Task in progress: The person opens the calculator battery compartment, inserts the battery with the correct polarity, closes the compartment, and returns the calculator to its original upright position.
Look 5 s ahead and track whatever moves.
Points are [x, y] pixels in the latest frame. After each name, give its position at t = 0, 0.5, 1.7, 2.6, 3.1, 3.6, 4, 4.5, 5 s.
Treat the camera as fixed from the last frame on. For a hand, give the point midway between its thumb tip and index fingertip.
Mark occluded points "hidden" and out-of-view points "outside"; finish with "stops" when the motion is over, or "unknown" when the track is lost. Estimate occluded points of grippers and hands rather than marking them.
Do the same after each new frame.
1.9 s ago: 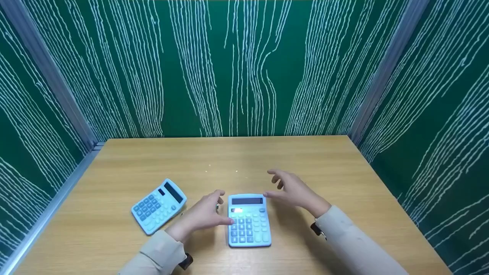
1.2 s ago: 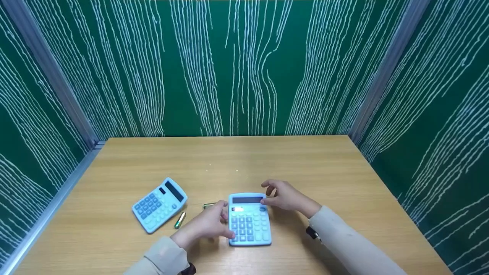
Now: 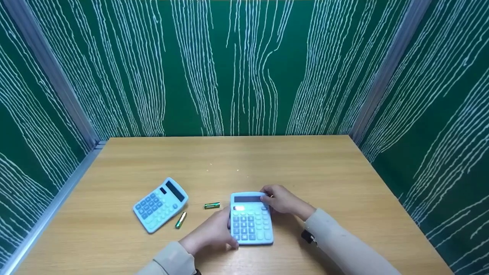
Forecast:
light blue calculator: [251, 218] [250, 207] [248, 189] [251, 198] [250, 204] [251, 206] [253, 204] [255, 197] [256, 199]
left hand: [250, 222] [244, 209] [240, 190] [242, 191] [242, 192] [240, 192] [242, 191] [243, 187] [251, 191]
right hand: [270, 196] [272, 187] [279, 180] [276, 180] [275, 186] [273, 184] [276, 182] [277, 179] [277, 185]

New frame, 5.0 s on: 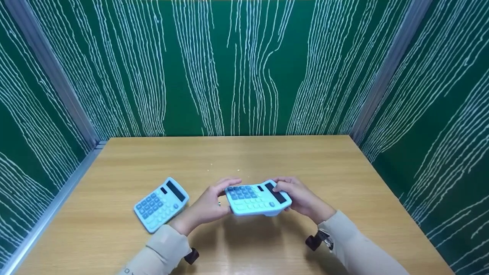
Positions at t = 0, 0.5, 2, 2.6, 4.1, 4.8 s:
light blue calculator: [258, 199] [260, 200] [253, 190] [251, 185] [246, 185] [247, 185]
left hand: [252, 191] [257, 197] [253, 190] [249, 182] [245, 178] [247, 178]
right hand: [278, 185] [282, 192] [287, 179] [287, 167] [277, 174] [275, 173]

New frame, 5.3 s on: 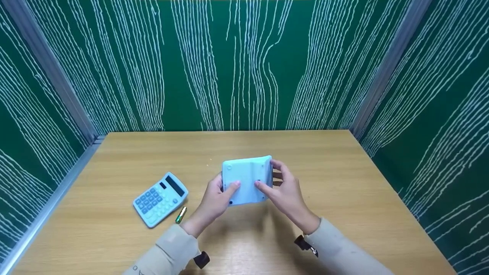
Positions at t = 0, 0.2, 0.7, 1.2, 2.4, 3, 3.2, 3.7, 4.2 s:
light blue battery cover: [263, 180] [263, 180] [263, 181] [265, 177] [264, 178] [271, 172] [274, 170] [281, 167] [284, 168]
right hand: [273, 169] [273, 169] [272, 170] [271, 173] [271, 178] [279, 172] [282, 169] [288, 166] [292, 168]

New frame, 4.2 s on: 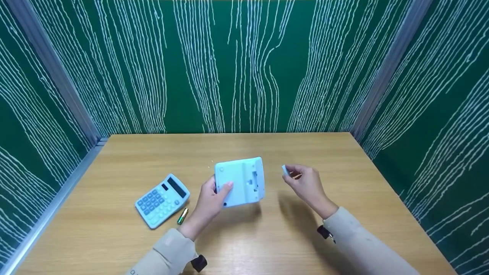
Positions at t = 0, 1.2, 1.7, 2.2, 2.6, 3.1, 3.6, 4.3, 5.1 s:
light blue calculator: [240, 182] [240, 184] [240, 185] [240, 185] [240, 185] [237, 184] [231, 182] [221, 179] [202, 178]
light blue battery cover: [285, 170] [293, 182] [295, 187] [296, 191] stops
left hand: [241, 175] [241, 178] [241, 177] [241, 179] [240, 177] [238, 178] [231, 175] [222, 173] [203, 172]
right hand: [293, 170] [301, 183] [303, 188] [305, 192] [305, 192] [305, 193] [305, 192] [305, 192] [300, 187]

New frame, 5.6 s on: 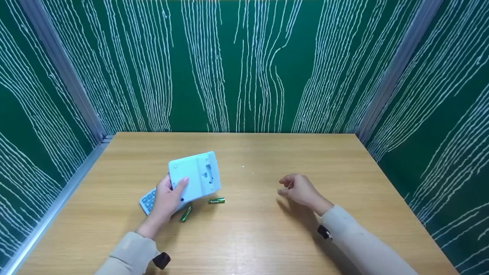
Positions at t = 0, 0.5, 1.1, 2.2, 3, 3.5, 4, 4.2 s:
light blue calculator: [195, 177] [187, 178] [181, 177] stops
left hand: [195, 171] [187, 173] [182, 173] stops
right hand: [289, 185] [272, 186] [253, 189] [231, 196] [223, 200] [223, 201] [223, 199] [224, 196]

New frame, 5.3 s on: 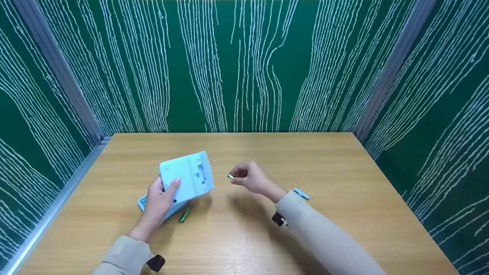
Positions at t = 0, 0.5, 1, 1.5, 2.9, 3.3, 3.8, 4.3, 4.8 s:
light blue calculator: [187, 178] [196, 177] [207, 177] [218, 176] [236, 178] [238, 181] stops
green and gold battery: [231, 176] [238, 174] [245, 173] [251, 171] [253, 177] [253, 181] stops
left hand: [187, 173] [196, 172] [207, 170] [220, 169] [238, 171] stops
right hand: [240, 178] [247, 176] [254, 175] [260, 173] [263, 172] [264, 170] stops

